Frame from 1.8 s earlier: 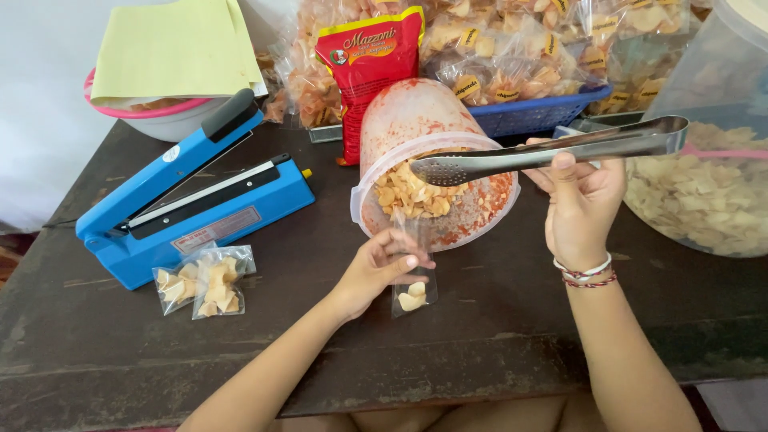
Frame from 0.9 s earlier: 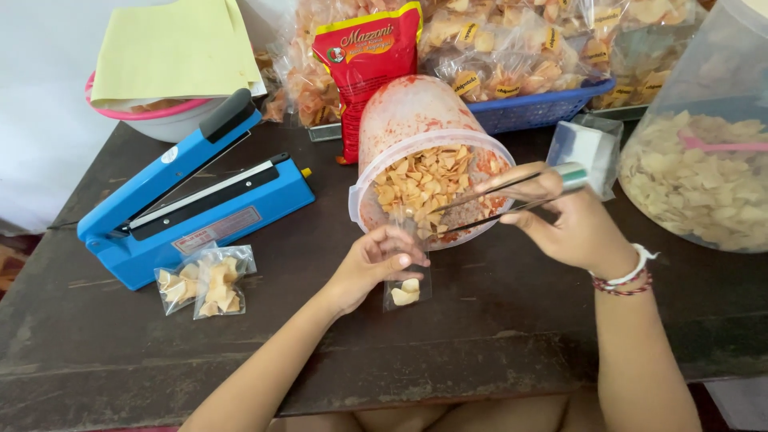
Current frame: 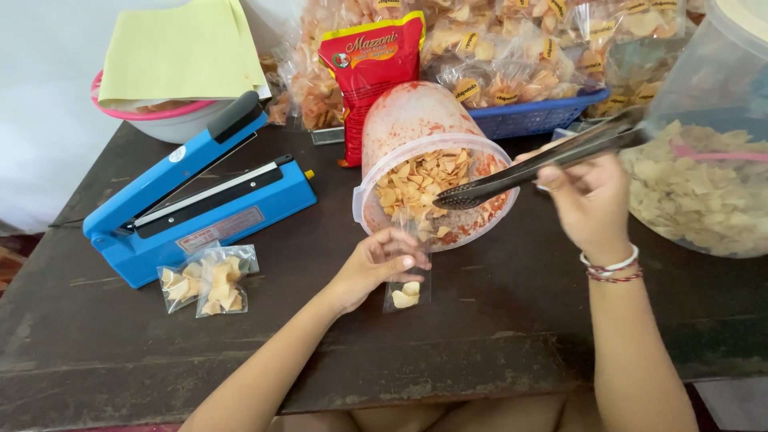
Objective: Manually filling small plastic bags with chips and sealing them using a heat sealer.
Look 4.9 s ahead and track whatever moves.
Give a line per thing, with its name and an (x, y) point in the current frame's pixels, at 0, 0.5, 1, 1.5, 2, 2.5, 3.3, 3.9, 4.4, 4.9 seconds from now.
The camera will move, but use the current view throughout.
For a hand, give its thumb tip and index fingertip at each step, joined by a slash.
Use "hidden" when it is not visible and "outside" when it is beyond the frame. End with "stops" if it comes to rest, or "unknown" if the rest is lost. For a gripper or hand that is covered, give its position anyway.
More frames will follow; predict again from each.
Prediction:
metal tongs: (540, 164) (577, 159) (568, 165) (509, 196) (503, 181) (565, 153) (537, 167) (541, 166) (546, 161) (549, 160)
left hand: (413, 261)/(415, 250) (418, 270)/(417, 253) (420, 277)/(419, 256) (409, 264)/(408, 241) (410, 266)/(410, 243) (414, 273)/(415, 253) stops
right hand: (542, 170)/(551, 162) (608, 155)/(595, 146) (599, 163)/(582, 152) (508, 205)/(498, 189) (506, 191)/(514, 188) (603, 146)/(591, 143) (574, 156)/(559, 149) (576, 153)/(555, 145) (579, 148)/(566, 146) (585, 147)/(573, 152)

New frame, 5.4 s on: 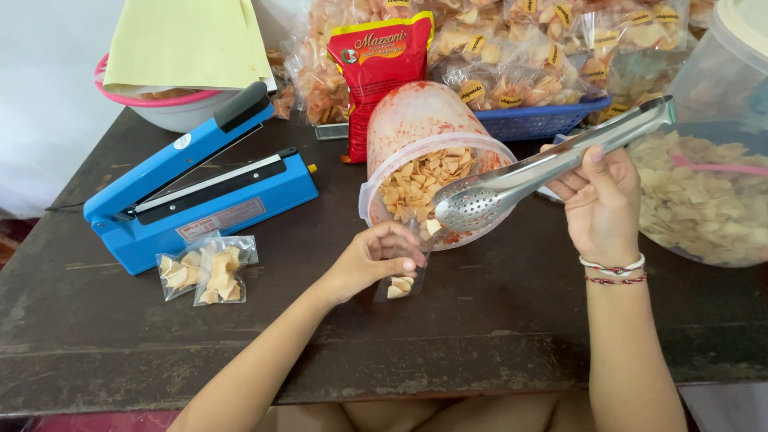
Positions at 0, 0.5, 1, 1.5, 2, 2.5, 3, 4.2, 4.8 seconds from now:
metal tongs: (556, 162) (554, 162) (575, 156) (556, 229) (527, 246) (609, 159) (564, 174) (609, 172) (458, 214)
small clear plastic bag of chips: (404, 265) (405, 265) (405, 265) (398, 260) (401, 263) (403, 265) (407, 261) (395, 244) (392, 252)
small pale chip: (432, 226) (437, 225) (462, 287) (462, 287) (495, 312) hidden hidden hidden hidden
left hand: (415, 267)/(417, 246) (415, 267)/(416, 247) (408, 246)/(415, 241) (400, 249)/(405, 238) (406, 253)/(410, 244) (413, 265)/(412, 247) (422, 270)/(414, 246) (414, 255)/(409, 237) (407, 250)/(402, 229)
right hand: (592, 149)/(574, 154) (593, 148)/(573, 153) (612, 152)/(610, 136) (556, 243)/(531, 227) (530, 255)/(534, 265) (640, 156)/(634, 141) (600, 169)/(580, 154) (625, 175)/(654, 145) (457, 220)/(464, 215)

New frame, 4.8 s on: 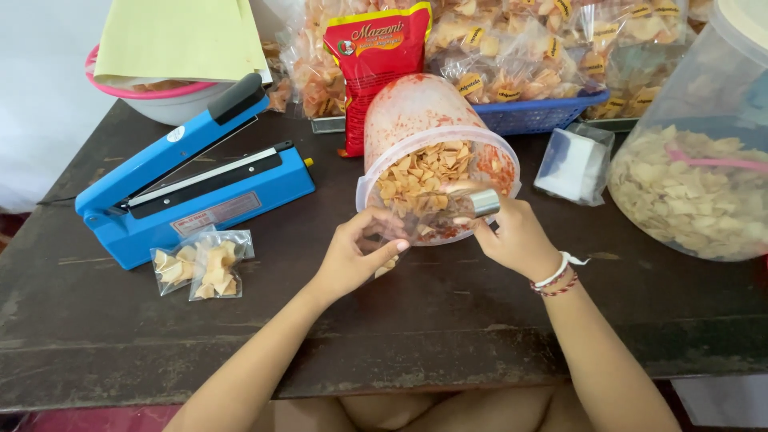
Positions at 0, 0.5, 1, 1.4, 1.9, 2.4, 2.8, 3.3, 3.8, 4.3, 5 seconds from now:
metal tongs: (456, 209) (494, 183) (564, 159) (490, 194) (479, 212) (489, 198) (478, 216) (469, 203) (462, 213) (486, 190) (566, 157)
small clear plastic bag of chips: (389, 247) (387, 248) (397, 261) (390, 255) (385, 250) (380, 249) (381, 248) (381, 248) (382, 248) (381, 250) (389, 259)
left hand: (404, 245)/(399, 224) (403, 243)/(399, 223) (414, 258)/(412, 239) (403, 251)/(402, 227) (395, 246)/(395, 220) (392, 236)/(402, 216) (393, 241)/(400, 220) (394, 239)/(399, 220) (393, 241)/(399, 220) (395, 242)/(401, 221) (405, 261)/(410, 243)
right hand: (455, 215)/(462, 210) (486, 191)/(487, 197) (579, 165)/(578, 148) (472, 206)/(490, 166) (466, 230)/(468, 196) (467, 217)/(483, 178) (465, 229)/(465, 198) (453, 214)/(460, 184) (448, 219)/(453, 193) (463, 198)/(472, 188) (587, 157)/(605, 139)

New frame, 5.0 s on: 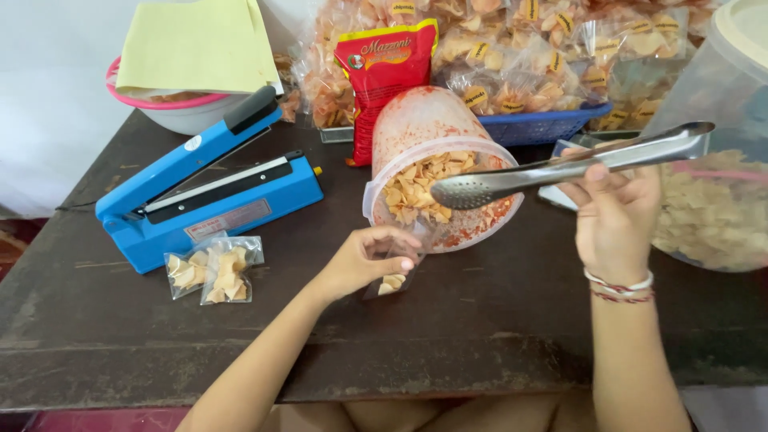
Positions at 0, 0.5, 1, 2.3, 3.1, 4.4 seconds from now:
metal tongs: (570, 167) (567, 129) (577, 119) (512, 177) (574, 168) (531, 187)
left hand: (413, 266)/(418, 249) (414, 265)/(419, 244) (406, 265)/(412, 245) (407, 263)/(418, 253) (411, 266)/(413, 259) (405, 253)/(409, 261)
right hand: (590, 167)/(607, 151) (573, 127)/(592, 99) (575, 124)/(596, 92) (511, 183)/(510, 182) (597, 173)/(626, 136) (581, 175)/(567, 173)

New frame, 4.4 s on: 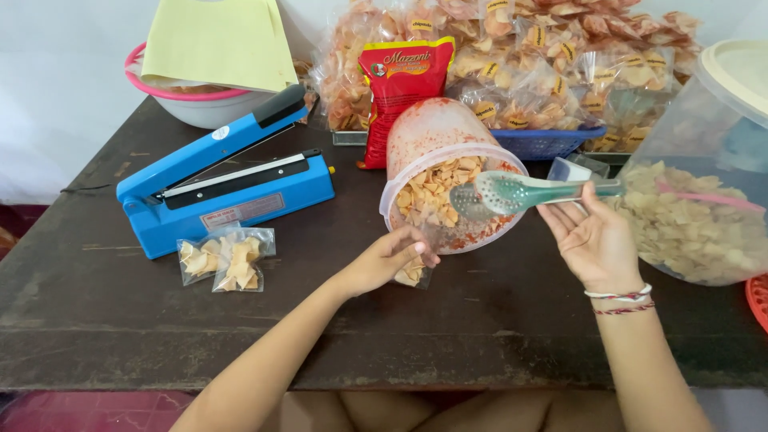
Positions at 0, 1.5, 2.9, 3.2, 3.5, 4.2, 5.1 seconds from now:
metal tongs: (540, 192) (505, 181) (604, 194) (602, 186) (577, 184) (559, 191) (538, 199)
small clear plastic bag of chips: (415, 258) (417, 255) (417, 250) (418, 249) (410, 241) (415, 247) (417, 248)
left hand: (424, 246)/(426, 255) (430, 284)/(439, 253) (429, 277)/(432, 255) (431, 279)/(435, 255) (427, 256)/(435, 237) (425, 244)/(431, 242) (431, 252)/(436, 246)
right hand: (587, 183)/(574, 181) (484, 184)/(498, 183) (616, 204)/(639, 166) (603, 200)/(629, 160) (567, 195)/(576, 193) (558, 198)/(570, 168) (536, 202)/(549, 190)

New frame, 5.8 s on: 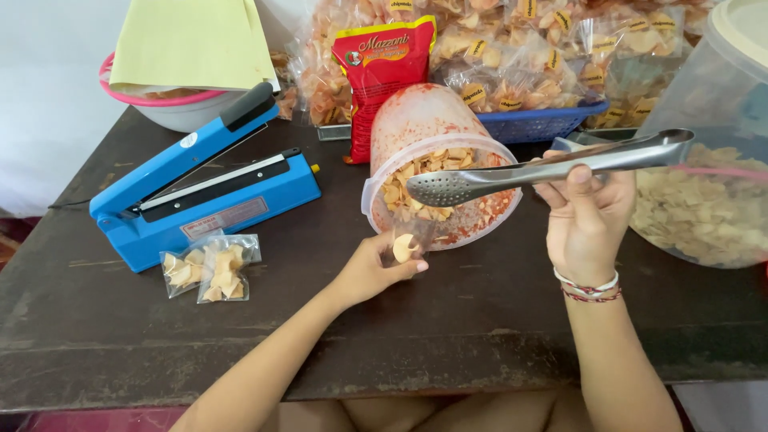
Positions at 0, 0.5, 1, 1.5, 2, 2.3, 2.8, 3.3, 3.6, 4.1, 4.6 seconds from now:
metal tongs: (552, 168) (570, 176) (468, 200) (483, 184) (459, 197) (475, 184) (469, 187) (522, 168) (570, 160) (563, 165) (526, 211)
small clear plastic bag of chips: (408, 244) (408, 245) (410, 248) (405, 244) (406, 243) (407, 244) (408, 244) (401, 250) (404, 252) (409, 249) (376, 229)
left hand: (425, 264)/(407, 264) (423, 271)/(410, 264) (428, 277)/(418, 262) (422, 271)/(412, 257) (424, 270)/(413, 258) (425, 273)/(415, 259) (427, 272)/(416, 260) (422, 270)/(413, 257) (420, 272)/(414, 259) (423, 276)/(416, 264) (387, 244)/(398, 242)
right hand: (577, 169)/(583, 153) (568, 188)/(593, 162) (457, 203)/(466, 197) (473, 187)/(481, 194) (444, 197)/(450, 197) (474, 192)/(477, 202) (461, 192)/(471, 202) (536, 171)/(561, 153) (596, 161)/(606, 148) (595, 165)/(590, 147) (493, 233)/(498, 182)

